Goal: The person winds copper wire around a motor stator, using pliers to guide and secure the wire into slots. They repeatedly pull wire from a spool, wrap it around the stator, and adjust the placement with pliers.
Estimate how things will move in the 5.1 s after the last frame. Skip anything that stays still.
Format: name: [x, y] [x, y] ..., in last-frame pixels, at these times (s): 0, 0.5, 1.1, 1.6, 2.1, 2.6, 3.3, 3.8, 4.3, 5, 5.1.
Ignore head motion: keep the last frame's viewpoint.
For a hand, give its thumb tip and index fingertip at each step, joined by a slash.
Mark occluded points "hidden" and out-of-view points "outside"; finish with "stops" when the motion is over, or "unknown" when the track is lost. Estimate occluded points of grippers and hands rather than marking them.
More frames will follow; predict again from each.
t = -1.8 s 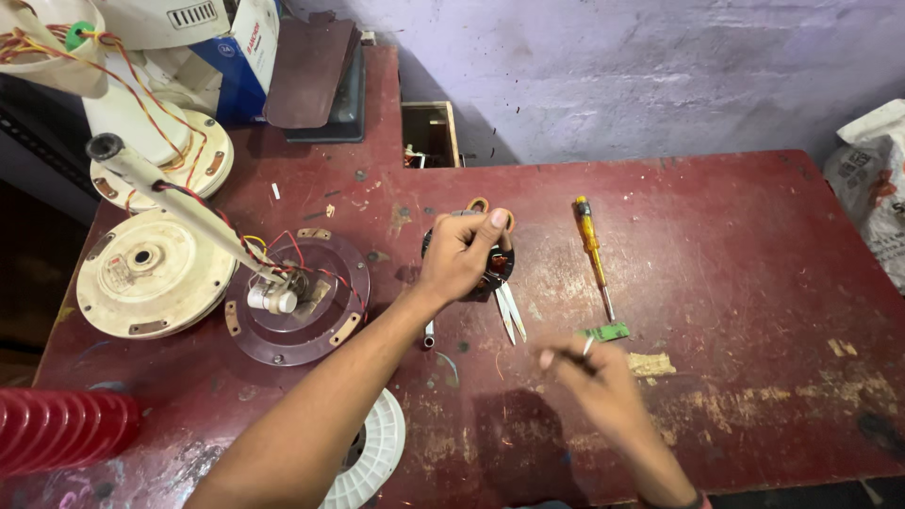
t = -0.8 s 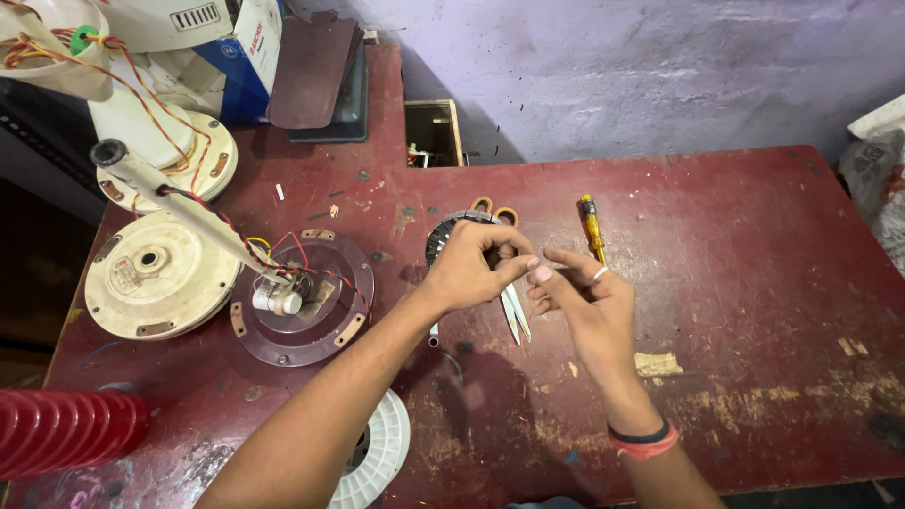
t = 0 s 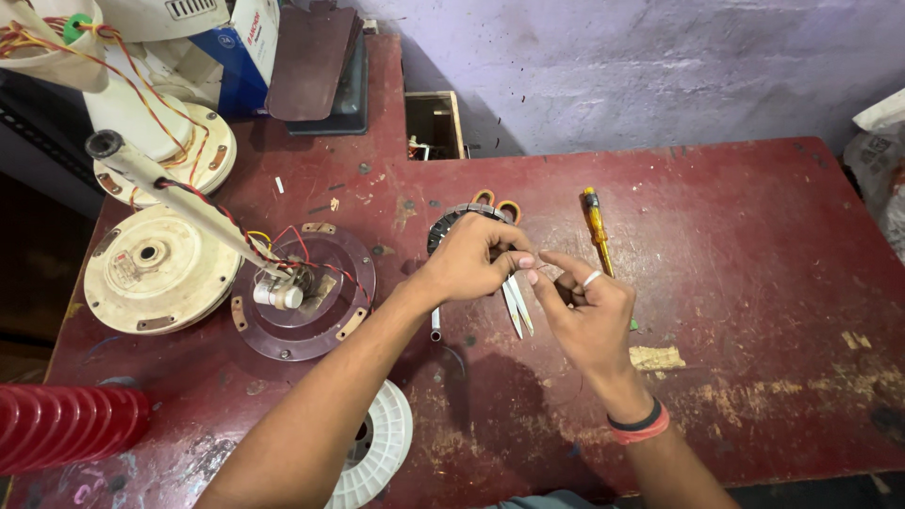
thin copper wire strand: [534, 269] [535, 267] [539, 267] [535, 276] [533, 276] [530, 280] [532, 291] [539, 328] [521, 360] [542, 358] [539, 360]
left hand: [529, 258]/[529, 260] [527, 252]/[524, 257] [527, 260]/[524, 258] [523, 262]/[520, 260] [522, 258]/[518, 256] [522, 264]/[519, 262] [522, 276]/[521, 272] [517, 268]/[516, 267] [492, 246]/[493, 246] [417, 308]/[397, 281] [393, 398]/[360, 331]
right hand: [536, 275]/[543, 252] [537, 276]/[539, 263] [550, 271]/[544, 275] [543, 287]/[542, 286] [536, 290]/[545, 273] [537, 289]/[531, 289] [540, 300]/[531, 309] [557, 382]/[551, 390] unknown

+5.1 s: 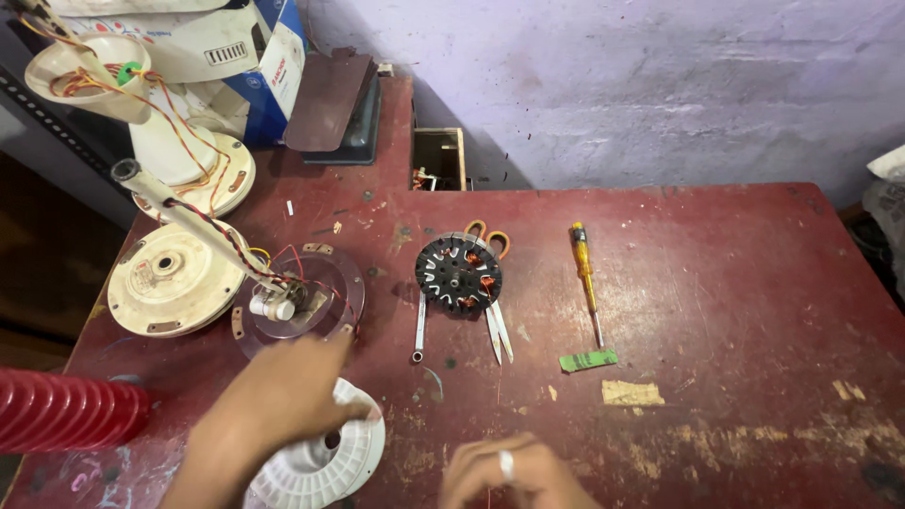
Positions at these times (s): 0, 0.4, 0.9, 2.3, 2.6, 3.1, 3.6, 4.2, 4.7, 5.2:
white spool of copper wire: [328, 447] [321, 426] [428, 317] [419, 321] [336, 225] [294, 271] [311, 401] [345, 388] [326, 436] [331, 354]
thin copper wire strand: [498, 389] hidden hidden hidden [385, 345] [387, 363] [408, 345] [428, 328] [417, 374] [425, 348]
left hand: [365, 418]/[342, 352] [369, 458]/[329, 367] [412, 291]/[378, 231] [401, 279]/[386, 180] [334, 245]/[295, 167] [294, 275]/[231, 207] [293, 359]/[258, 254] [373, 412]/[414, 329] [357, 463]/[394, 385] [288, 342]/[269, 279]
right hand: outside [433, 499]/[406, 481] [475, 398]/[486, 274] [603, 184]/[606, 183] [421, 391]/[411, 380] [423, 381]/[405, 370] [462, 345]/[447, 347] [454, 321]/[437, 320] [446, 365]/[434, 361] [422, 356]/[404, 331]

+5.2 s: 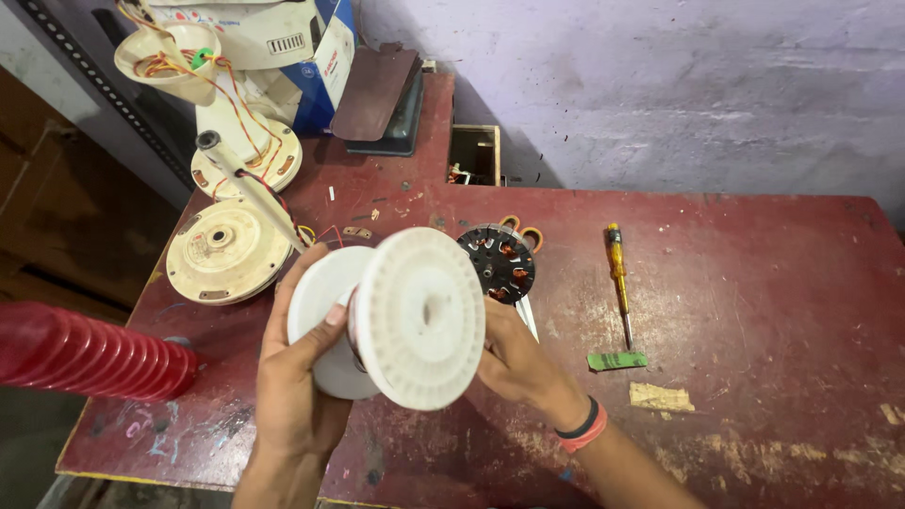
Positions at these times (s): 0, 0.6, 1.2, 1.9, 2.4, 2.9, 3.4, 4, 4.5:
white spool of copper wire: [389, 320] [386, 291] [385, 280] [415, 249] [417, 244] [365, 230] [278, 265] [340, 249] [326, 233]
thin copper wire strand: [459, 332] [469, 305] [505, 247] [528, 226] [549, 245] [536, 287] [512, 219] [552, 217] [539, 274]
left hand: [340, 310]/[324, 252] [330, 310]/[356, 277] [316, 297]/[332, 249] [349, 270]/[376, 235] [347, 268]/[375, 232] [305, 266]/[327, 222] [239, 310]/[281, 249] [293, 285]/[315, 240] [279, 266]/[290, 226]
right hand: [458, 339]/[443, 313] [465, 309]/[452, 308] [518, 247]/[512, 242] [531, 217]/[535, 211] [557, 242]/[558, 235] [544, 273]/[541, 270] [520, 215]/[516, 209] [560, 211]/[556, 205] [547, 274]/[544, 266]

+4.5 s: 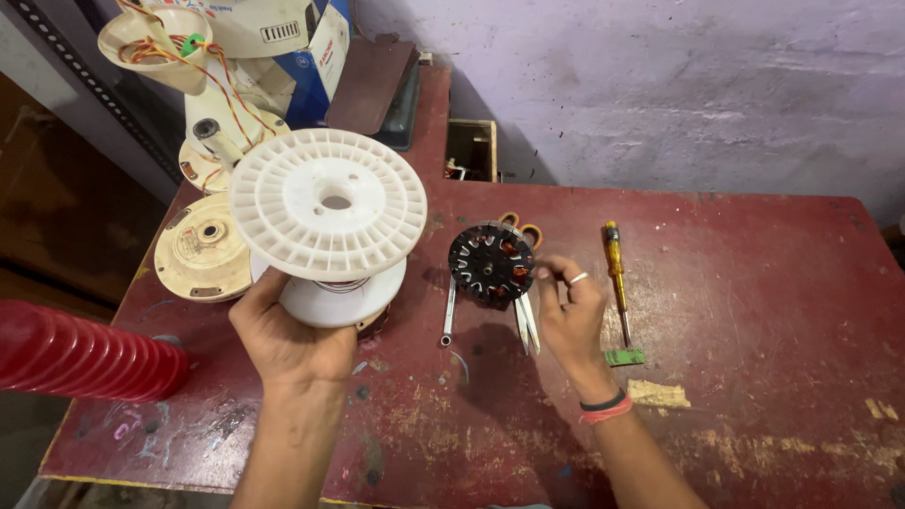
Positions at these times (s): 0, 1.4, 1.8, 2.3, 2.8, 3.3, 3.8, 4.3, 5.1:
white spool of copper wire: [328, 226] [421, 279] [393, 365] [382, 410] stops
thin copper wire strand: [537, 269] [485, 353] [478, 306] [475, 332] [522, 296] [503, 260] [502, 276] [477, 341] [470, 338]
left hand: [276, 261]/[287, 220] [418, 319]/[425, 256] [407, 406]/[446, 347] [429, 399]/[427, 316] [500, 253]/[511, 222] [502, 248]/[495, 227] [503, 249]/[494, 228] [500, 250]/[495, 230] [507, 238]/[500, 242]
right hand: [546, 269]/[542, 261] [498, 356]/[491, 348] [485, 305]/[486, 298] [477, 337]/[480, 329] [525, 295]/[520, 285] [506, 257]/[500, 258] [508, 284]/[501, 292] [474, 387]/[465, 389] [506, 266]/[504, 267]

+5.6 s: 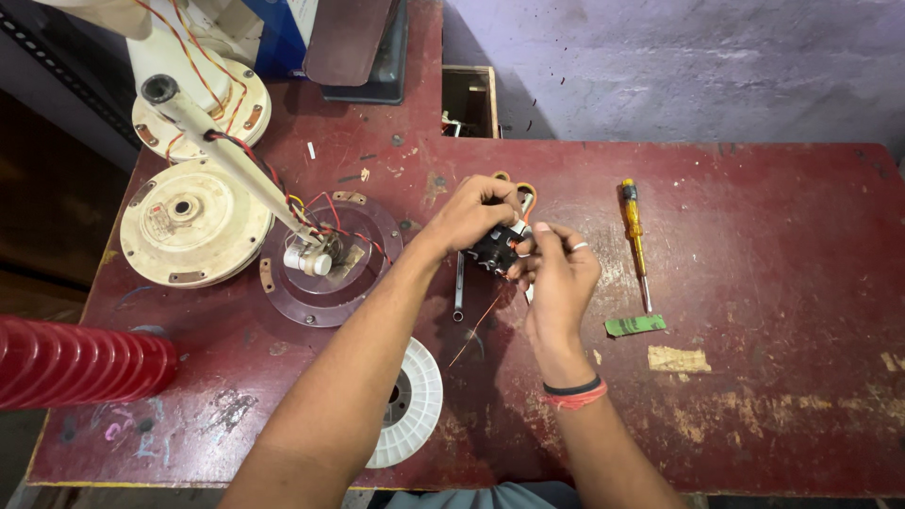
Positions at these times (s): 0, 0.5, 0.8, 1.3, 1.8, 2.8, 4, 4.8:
thin copper wire strand: [491, 307] [489, 304] [541, 282] [516, 329] [497, 292] [502, 328] [496, 293] [533, 282]
left hand: [513, 219]/[512, 222] [510, 222]/[511, 224] [505, 214]/[517, 213] [521, 237]/[523, 215] [507, 216]/[505, 196] [508, 208]/[507, 191] [504, 190]/[507, 206] [515, 202]/[521, 197]
right hand: [541, 230]/[538, 230] [550, 228]/[539, 228] [571, 255]/[567, 256] [551, 268]/[547, 265] [519, 298]/[497, 299] [505, 239]/[497, 240] [500, 281]/[490, 282] [561, 229]/[556, 225]

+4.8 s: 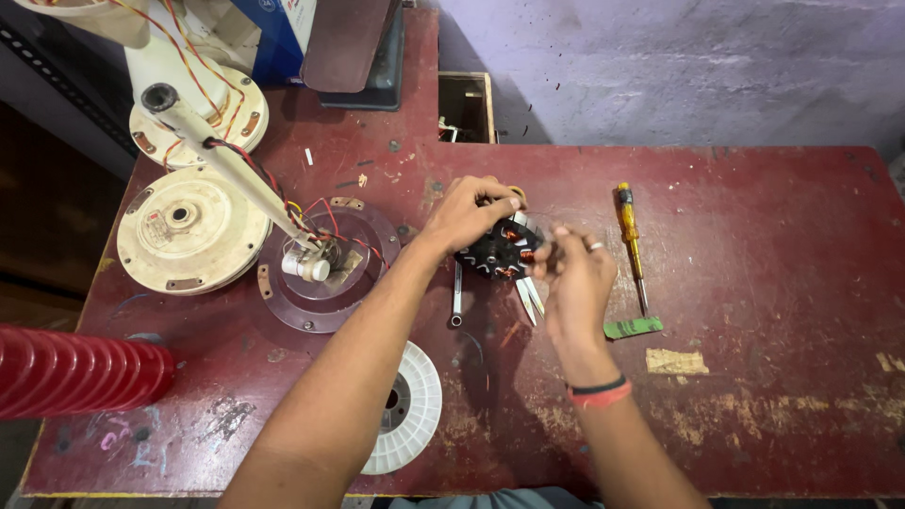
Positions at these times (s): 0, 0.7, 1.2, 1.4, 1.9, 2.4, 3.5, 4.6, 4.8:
black round motor stator: [499, 242] [497, 242] [491, 250] [492, 241] [487, 238] [480, 238] [484, 237] [473, 241] [473, 241]
white spool of copper wire: [399, 406] [399, 406] [399, 406] [399, 406] [399, 406] [399, 406] [399, 406] [361, 388] [366, 355]
thin copper wire strand: [532, 283] [529, 290] [551, 346] [518, 305] [528, 337] [536, 364] [499, 365] [490, 381] hidden
left hand: [514, 204]/[519, 199] [515, 214]/[513, 207] [506, 222]/[502, 222] [507, 208]/[502, 208] [506, 216]/[498, 202] [503, 221]/[491, 201] [500, 212]/[488, 198] [381, 468]/[392, 336] [386, 404]/[362, 294]
right hand: [560, 231]/[554, 227] [530, 297]/[526, 295] [571, 272]/[567, 269] [530, 321]/[527, 315] [542, 226]/[489, 255] [507, 227]/[508, 228] [509, 412]/[499, 415] [381, 470]/[396, 453] [392, 451]/[398, 436]

